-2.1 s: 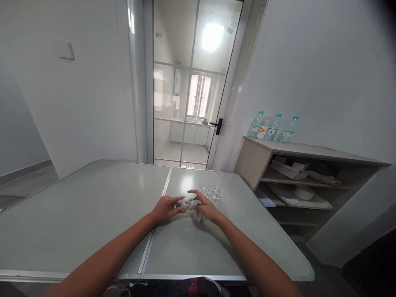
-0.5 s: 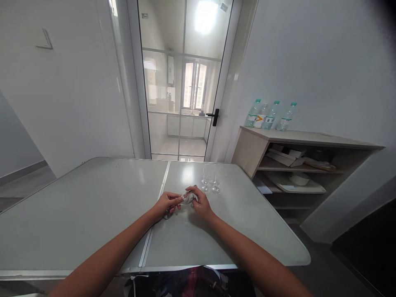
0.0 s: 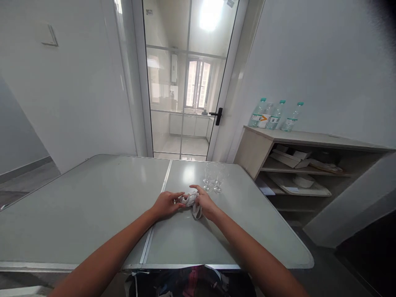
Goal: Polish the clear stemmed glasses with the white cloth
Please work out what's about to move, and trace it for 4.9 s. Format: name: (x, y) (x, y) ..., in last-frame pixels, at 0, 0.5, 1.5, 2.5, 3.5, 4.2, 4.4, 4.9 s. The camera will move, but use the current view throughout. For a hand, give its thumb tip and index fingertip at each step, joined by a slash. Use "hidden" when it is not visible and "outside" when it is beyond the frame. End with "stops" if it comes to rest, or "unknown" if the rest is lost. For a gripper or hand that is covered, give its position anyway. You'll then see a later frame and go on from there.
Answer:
clear stemmed glass: (186, 200) (185, 189) (186, 199) (186, 199) (185, 197) (184, 198) (186, 199) (193, 201)
white cloth: (194, 205) (192, 189) (191, 199) (188, 196) (189, 196) (188, 201) (191, 201) (202, 215)
left hand: (186, 205)/(186, 194) (184, 195)/(183, 187) (186, 205)/(186, 194) (187, 206)/(188, 195) (187, 204)/(182, 196) (188, 205)/(178, 195) (186, 207)/(178, 197) (190, 208)/(183, 204)
right hand: (194, 200)/(190, 186) (199, 197)/(189, 183) (198, 205)/(189, 184) (191, 196)/(184, 192) (190, 191)/(187, 193) (191, 209)/(185, 203) (189, 208)/(184, 197) (192, 192)/(197, 197)

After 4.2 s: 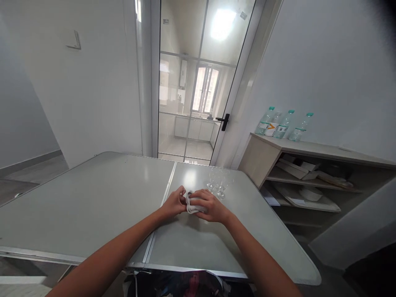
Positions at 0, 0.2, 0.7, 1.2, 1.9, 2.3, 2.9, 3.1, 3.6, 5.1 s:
clear stemmed glass: (189, 201) (190, 202) (197, 205) (186, 193) (193, 192) (185, 195) (187, 195) (185, 195) (184, 195) (181, 196)
white cloth: (192, 205) (195, 205) (205, 220) (188, 189) (201, 195) (191, 199) (191, 208) (192, 207) (190, 197) (190, 200)
left hand: (192, 209)/(183, 197) (190, 210)/(182, 200) (194, 212)/(187, 207) (188, 197)/(185, 196) (190, 198)/(189, 190) (187, 201)/(183, 198) (187, 193)/(186, 187) (188, 194)/(186, 188) (187, 192)/(185, 188) (185, 190)/(182, 191)
right hand: (195, 213)/(189, 206) (193, 211)/(188, 200) (196, 195)/(201, 201) (186, 207)/(178, 197) (205, 185)/(198, 188) (190, 196)/(187, 191) (193, 196)/(189, 200) (189, 201)/(190, 201) (191, 204)/(190, 198) (189, 207)/(190, 204)

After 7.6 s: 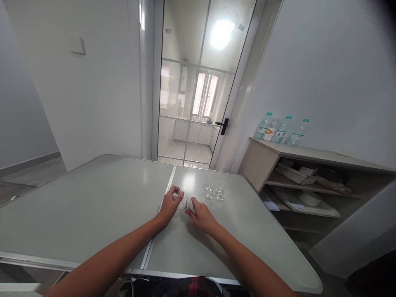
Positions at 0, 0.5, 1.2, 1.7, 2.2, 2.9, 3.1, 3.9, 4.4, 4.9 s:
white cloth: (189, 205) (189, 205) (191, 211) (190, 212) (187, 213) (190, 212) stops
right hand: (187, 211)/(189, 210) (188, 208)/(189, 208) (191, 204)/(192, 204) (192, 203)/(193, 206) (190, 202)/(188, 205) (193, 202)/(194, 205) (193, 201)/(192, 204) (194, 201)/(196, 204) stops

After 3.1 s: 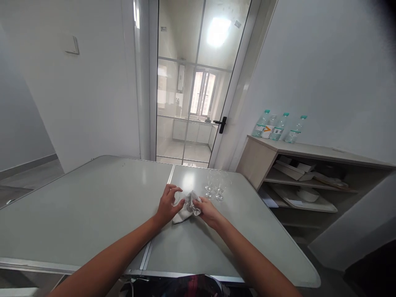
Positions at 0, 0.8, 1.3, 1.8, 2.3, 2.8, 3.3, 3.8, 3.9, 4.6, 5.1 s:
clear stemmed glass: (183, 198) (183, 199) (183, 199) (182, 198) (179, 198) (179, 195) (179, 201) (182, 192) (184, 190) (185, 189) (176, 201)
white cloth: (187, 210) (191, 208) (191, 208) (190, 209) (187, 217) (192, 214) (194, 219) (197, 207) (200, 197) (200, 206) (185, 220)
left hand: (183, 198)/(182, 192) (184, 199)/(182, 192) (184, 199)/(182, 192) (183, 199)/(181, 192) (177, 191)/(179, 189) (171, 183)/(175, 187) (177, 187)/(179, 192) (174, 183)/(178, 185) (175, 185)/(178, 183) (176, 186)/(179, 180) (179, 189)/(177, 189)
right hand: (192, 200)/(191, 203) (193, 200)/(195, 203) (194, 199)/(195, 202) (194, 200)/(194, 201) (192, 211)/(189, 210) (193, 201)/(190, 199) (196, 216)/(188, 216) (198, 196)/(197, 197) (202, 192)/(201, 191) (201, 195)/(200, 193) (190, 222)/(179, 222)

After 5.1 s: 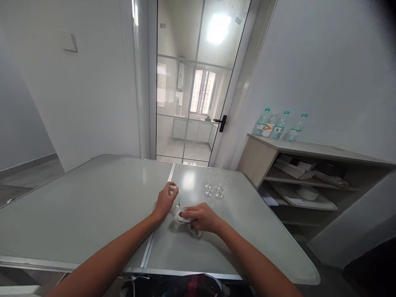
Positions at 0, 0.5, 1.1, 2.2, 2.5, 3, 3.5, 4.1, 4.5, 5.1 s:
clear stemmed glass: (176, 200) (179, 196) (181, 187) (178, 197) (175, 190) (186, 194) (183, 196) (186, 198) (195, 195) (214, 191)
white cloth: (185, 219) (192, 214) (193, 210) (183, 215) (190, 202) (189, 209) (196, 208) hidden hidden (222, 232)
left hand: (179, 188)/(177, 188) (175, 184)/(177, 184) (172, 183)/(175, 178) (178, 186)/(178, 185) (173, 183)/(173, 183) (185, 200)/(182, 198) (185, 195)/(183, 193) (188, 200)/(187, 195) (188, 198)/(188, 188) (188, 198)/(188, 192)
right hand: (190, 220)/(180, 221) (192, 209)/(187, 207) (197, 193)/(191, 197) (190, 217)/(183, 217) (193, 203)/(189, 202) (189, 203)/(187, 202) (198, 208)/(193, 205) (194, 224)/(181, 213) (198, 218)/(189, 210) (214, 215)/(211, 213)

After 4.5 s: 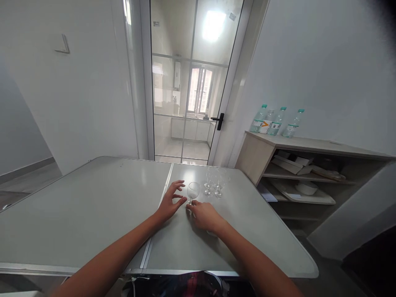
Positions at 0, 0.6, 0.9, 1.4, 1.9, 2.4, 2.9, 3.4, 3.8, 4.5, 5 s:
clear stemmed glass: (193, 194) (212, 190) (215, 190) (215, 190) (219, 194) stops
white cloth: hidden (222, 229) (224, 231) (224, 232) (254, 252) (301, 281) (300, 291) outside (265, 268) (217, 230) (214, 228)
left hand: (186, 198)/(186, 187) (186, 197)/(187, 192) (186, 197)/(187, 194) (186, 197)/(186, 195) (185, 211)/(188, 209) (138, 272)/(163, 249) (134, 258)/(160, 249) (128, 270)/(158, 253) (156, 215)/(164, 214) (222, 183)/(224, 177) (219, 185)/(216, 187)
right hand: (197, 217)/(188, 210) (214, 213)/(211, 211) (216, 215)/(212, 210) (216, 215)/(213, 210) (239, 237)/(231, 240) (273, 281)/(250, 258) (265, 271)/(246, 256) (269, 280)/(245, 262) (225, 262)/(229, 267) (183, 250)/(189, 251) (187, 252)/(192, 253)

